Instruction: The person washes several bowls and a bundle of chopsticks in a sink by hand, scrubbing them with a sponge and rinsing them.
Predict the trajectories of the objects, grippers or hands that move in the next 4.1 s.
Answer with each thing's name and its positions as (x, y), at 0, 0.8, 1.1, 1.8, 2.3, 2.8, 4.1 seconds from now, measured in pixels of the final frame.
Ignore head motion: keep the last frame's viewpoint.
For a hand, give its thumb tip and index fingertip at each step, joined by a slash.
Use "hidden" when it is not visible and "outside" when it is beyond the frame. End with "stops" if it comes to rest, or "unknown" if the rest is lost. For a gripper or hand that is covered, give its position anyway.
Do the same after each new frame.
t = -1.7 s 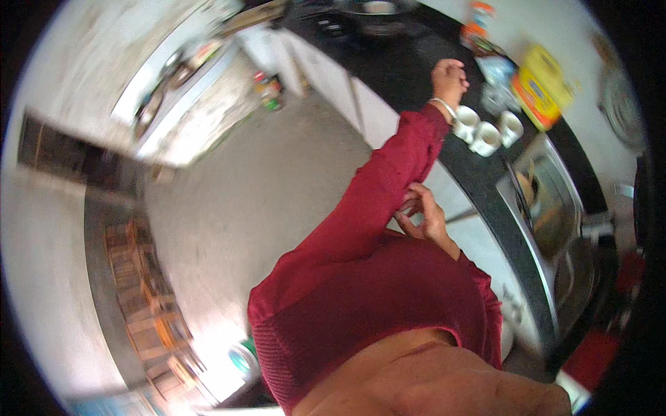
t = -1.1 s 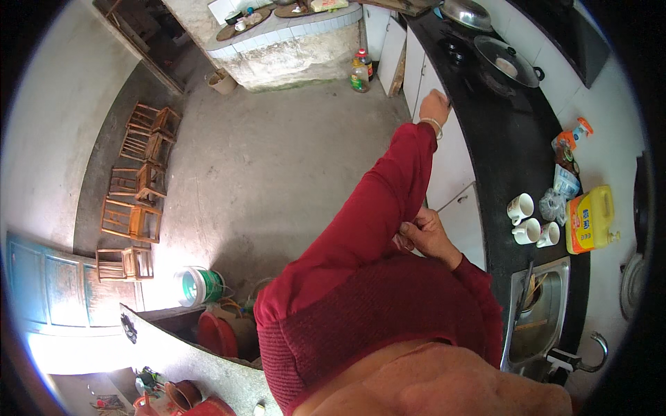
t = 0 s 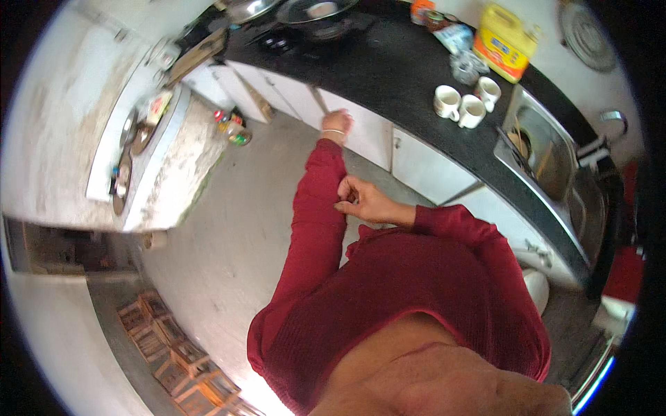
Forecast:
white mug: (446, 101) (446, 101) (446, 101) (439, 100) (433, 81) (437, 75) (437, 75)
white mug: (471, 110) (471, 110) (471, 110) (466, 108) (456, 82) (457, 76) (457, 76)
left hand: (346, 115)/(349, 117) (388, 92)/(388, 89) (441, 127)/(431, 118) (447, 119)/(446, 122) (443, 95)/(443, 98) (461, 114)/(450, 103) (474, 115)/(477, 116)
right hand: (337, 203)/(341, 198) (389, 218)/(388, 221) (466, 200)/(463, 206) (495, 202)/(492, 207) (491, 198)/(488, 204) (491, 202)/(487, 207) (509, 151)/(513, 168)

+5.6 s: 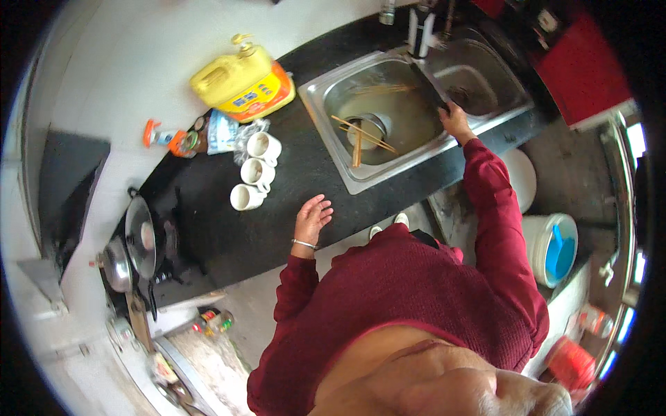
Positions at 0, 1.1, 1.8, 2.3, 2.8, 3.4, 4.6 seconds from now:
gray-green scrubbing sponge: hidden hidden hidden (412, 109) (372, 76) (285, 40) (381, 80)
left hand: (320, 204)/(323, 198) (338, 229)/(340, 222) (335, 207)/(339, 198) (303, 175)/(307, 165) (263, 82)/(249, 60) (250, 49)/(245, 31) (338, 112)/(317, 88)
right hand: (441, 108)/(445, 106) (415, 119)/(402, 105) (410, 106)/(412, 98) (407, 113)/(409, 106) (384, 66)/(383, 73) (297, 32)/(292, 39) (394, 74)/(387, 77)

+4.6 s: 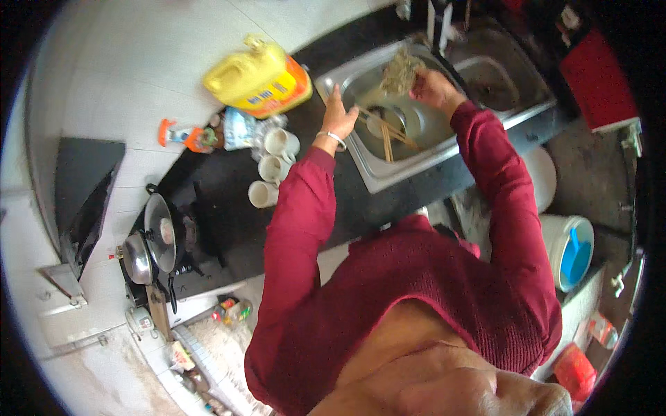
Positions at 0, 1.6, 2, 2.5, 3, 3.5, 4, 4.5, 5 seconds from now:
gray-green scrubbing sponge: (401, 74) hidden (420, 115) (424, 130) (420, 129) (429, 125) (438, 114) (421, 125) (445, 106)
white ceramic bowl: hidden (420, 112) (422, 120) (414, 120) (410, 123) (416, 112) (414, 128) (414, 117) (425, 103)
left hand: (357, 109)/(335, 83) (404, 121)/(388, 106) (419, 134)/(406, 129) (406, 117)/(406, 114) (406, 119)/(405, 117) (412, 115)/(402, 114) (408, 127)/(394, 112) (418, 122)/(405, 95) (408, 109)/(393, 83)
right hand: (415, 68)/(408, 71) (432, 129)/(427, 124) (423, 126)/(425, 119) (431, 137)/(416, 131) (429, 136)/(416, 130) (436, 132)/(423, 125) (442, 119)/(432, 109) (429, 132)/(414, 114) (425, 104)/(423, 101)

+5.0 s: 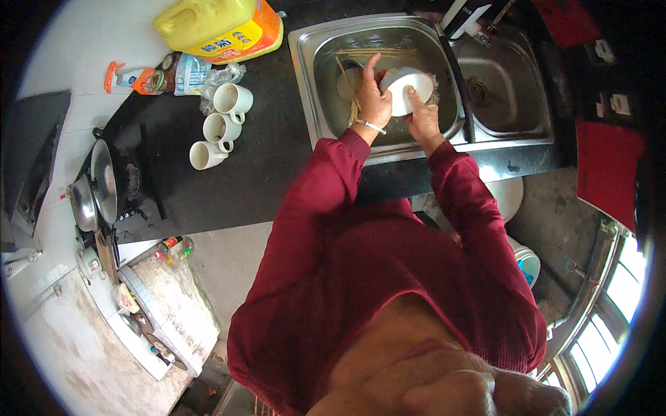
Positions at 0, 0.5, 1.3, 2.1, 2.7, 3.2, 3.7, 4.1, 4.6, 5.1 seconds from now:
gray-green scrubbing sponge: (431, 99) (422, 102) (408, 107) (341, 102) (394, 85) (398, 90) (379, 104) (381, 96) hidden hidden
white ceramic bowl: (408, 90) (403, 96) (401, 94) (282, 109) (272, 121) stops
bundle of wooden chopsticks: (353, 99) (353, 99) (353, 99) (353, 83) (368, 90) (377, 81) (406, 127) stops
stainless steel bowl: (354, 81) (354, 81) (354, 81) (354, 81) (354, 81) (354, 81) (365, 84) (366, 83) (366, 70) (382, 93)
left hand: (386, 91)/(378, 58) (397, 108)/(395, 103) (387, 101)/(385, 83) (287, 127)/(273, 112) (276, 134)/(283, 125) (329, 158)/(337, 150) (368, 111)/(355, 96) (370, 105)/(354, 94) (364, 100)/(353, 95) (373, 93)/(361, 90)
right hand: (408, 90)/(406, 85) (412, 98)/(416, 103) (406, 97)/(405, 98) (343, 109)/(351, 105) (390, 91)/(399, 89) (398, 97)/(405, 90) (384, 111)/(386, 99) (388, 102)/(386, 87) (381, 104)/(380, 98) (377, 105)/(378, 99)

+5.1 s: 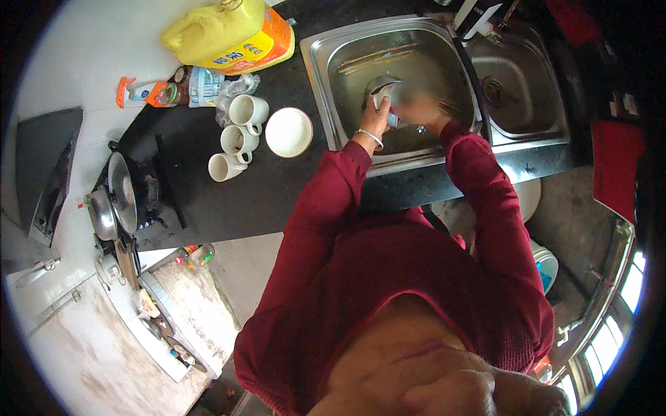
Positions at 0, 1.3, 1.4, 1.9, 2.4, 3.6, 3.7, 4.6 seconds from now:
gray-green scrubbing sponge: hidden (381, 119) (385, 117) (420, 87) (423, 76) hidden hidden (421, 97)
white ceramic bowl: (385, 105) (374, 105) (375, 104) (365, 105) (378, 103) (387, 94) (387, 93) (388, 106)
left hand: (388, 99)/(376, 95) (362, 103)/(363, 95) (364, 102)/(365, 96) (354, 109)/(346, 83) (364, 108)/(367, 75) (374, 102)/(369, 91) (371, 101)/(369, 98) (383, 113)/(388, 113)
right hand: (393, 110)/(394, 104) (386, 130)/(373, 118) (391, 126)/(377, 114) (417, 98)/(419, 85) (419, 87)/(416, 73) (394, 92)/(393, 91) (401, 88)/(405, 86) (408, 92)/(406, 95)

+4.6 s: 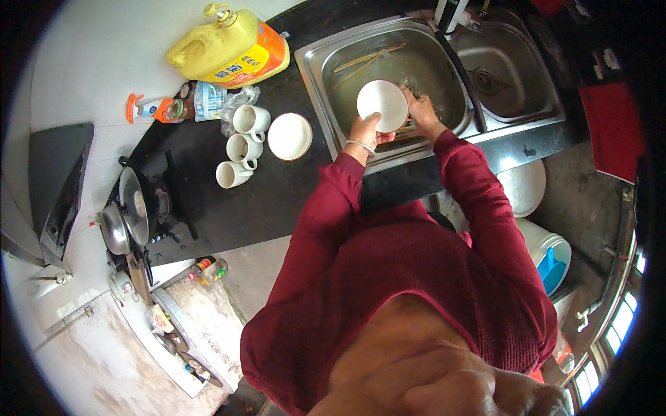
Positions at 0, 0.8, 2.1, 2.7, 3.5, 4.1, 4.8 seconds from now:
gray-green scrubbing sponge: (412, 94) (427, 60) (399, 39) hidden hidden hidden (375, 109)
white ceramic bowl: (382, 106) (409, 76) (380, 60) (309, 116) (289, 137) stops
white ceramic bowl: hidden hidden hidden hidden (383, 102) (370, 94) (372, 111)
stainless steel bowl: (386, 110) (386, 110) (386, 110) (386, 110) (380, 99) (381, 80) (381, 80)
left hand: (377, 113)/(383, 112) (362, 93)/(370, 97) (369, 67)/(367, 60) (293, 132)/(295, 120) (277, 152)/(273, 150) (361, 96)/(365, 92) (362, 110)/(367, 102)
right hand: (399, 90)/(399, 95) (424, 75)/(432, 66) (399, 59)/(403, 37) (389, 123)/(386, 108) (383, 126)/(381, 110) (378, 123)/(369, 112) (392, 127)/(381, 120)

